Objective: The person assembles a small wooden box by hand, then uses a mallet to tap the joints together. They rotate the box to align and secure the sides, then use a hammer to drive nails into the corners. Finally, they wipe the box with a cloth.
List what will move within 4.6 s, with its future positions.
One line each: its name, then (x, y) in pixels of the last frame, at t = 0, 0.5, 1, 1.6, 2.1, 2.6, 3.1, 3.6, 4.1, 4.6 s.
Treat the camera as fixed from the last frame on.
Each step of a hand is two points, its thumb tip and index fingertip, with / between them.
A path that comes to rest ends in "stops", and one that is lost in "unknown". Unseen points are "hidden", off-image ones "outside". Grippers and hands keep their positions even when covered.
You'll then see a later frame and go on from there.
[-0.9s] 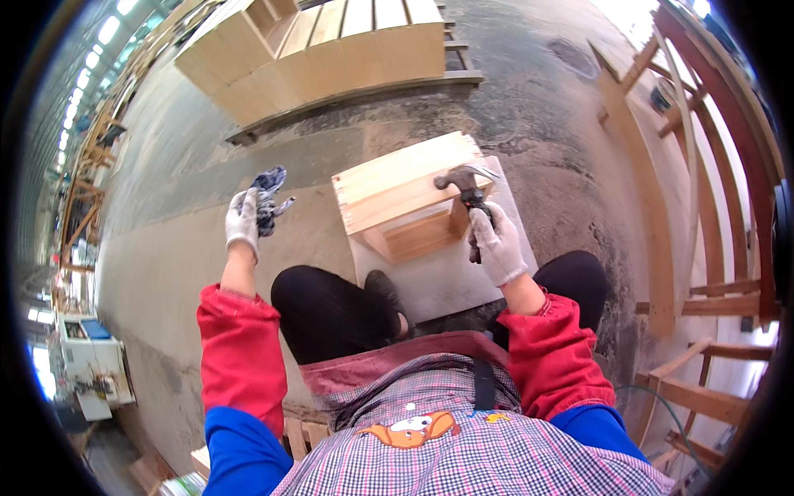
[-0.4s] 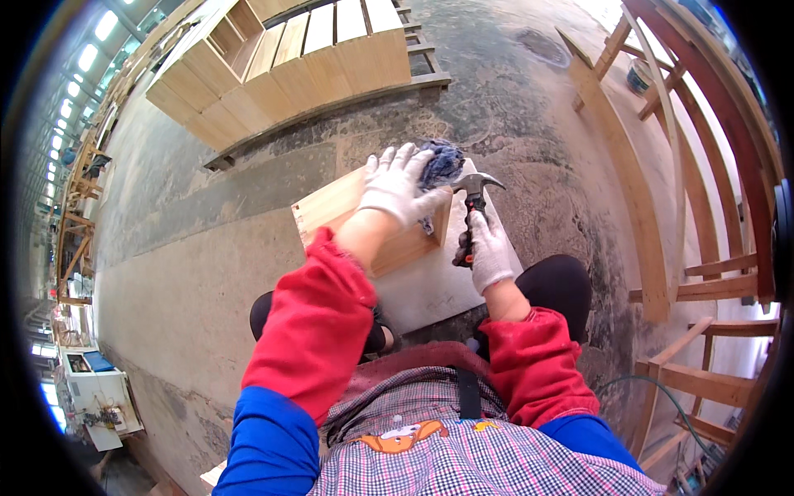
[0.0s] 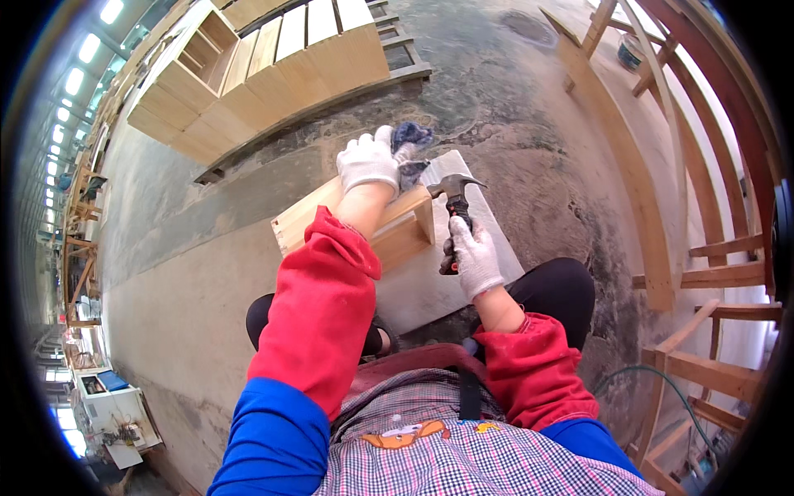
claw hammer with black and red handle: (457, 206) (446, 169) (441, 179) (446, 184) (476, 163) (245, 393) (345, 455) hidden hidden hidden
blue-gray cloth: (411, 146) (346, 166) (347, 166) (213, 299) (304, 450) (300, 456) (300, 456) hidden hidden hidden
small open wooden box: (378, 226) (378, 226) (378, 226) (378, 226) (378, 226) (378, 226) (378, 226) (378, 226) (378, 226) (362, 217)
left hand: (411, 149)/(387, 133) (348, 161)/(331, 151) (348, 161)/(332, 151) (213, 295)/(207, 289) (311, 447)/(297, 448) (238, 397)/(240, 372) (354, 449)/(349, 455) (289, 390)/(287, 390) (314, 251)/(281, 201) (292, 220)/(285, 208)
right hand: (454, 218)/(452, 222) (452, 198)/(458, 185) (450, 204)/(460, 195) (449, 207)/(457, 196) (483, 186)/(483, 184) (301, 417)/(266, 388) (389, 329)/(381, 320) (390, 327)/(384, 318) (429, 298)/(422, 293) (425, 175)/(421, 154)

